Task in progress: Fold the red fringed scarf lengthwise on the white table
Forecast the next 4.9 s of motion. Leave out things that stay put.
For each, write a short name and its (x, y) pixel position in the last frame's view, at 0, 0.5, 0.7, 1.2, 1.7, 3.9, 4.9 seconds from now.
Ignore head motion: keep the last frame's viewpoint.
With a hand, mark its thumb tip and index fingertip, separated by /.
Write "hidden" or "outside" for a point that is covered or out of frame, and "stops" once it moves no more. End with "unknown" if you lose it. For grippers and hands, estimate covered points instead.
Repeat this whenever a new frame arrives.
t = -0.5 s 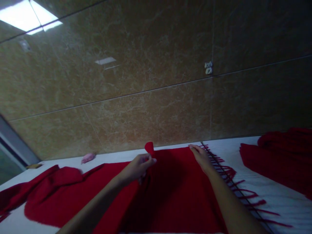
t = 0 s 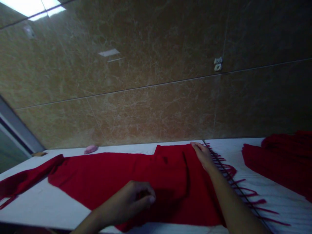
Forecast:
red fringed scarf: (144, 179) (130, 184) (132, 183) (131, 175) (132, 172) (139, 179) (151, 169)
left hand: (154, 198)/(154, 203) (107, 196)/(108, 200) (91, 189)/(97, 185) (135, 202)/(140, 194) (106, 203)/(113, 203) (100, 138)/(102, 137) (90, 150)/(91, 148)
right hand: (192, 144)/(189, 144) (186, 147)/(185, 148) (181, 152)/(182, 152) (145, 153)/(146, 153) (101, 179)/(101, 184) unknown

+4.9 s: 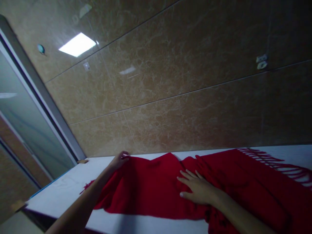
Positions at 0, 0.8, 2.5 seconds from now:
red fringed scarf: (190, 182) (221, 178) (175, 188)
left hand: (129, 160)/(129, 157) (145, 189)/(144, 198) (108, 152)/(109, 150)
right hand: (182, 196)/(177, 179) (174, 205)/(173, 196) (176, 172)/(173, 171)

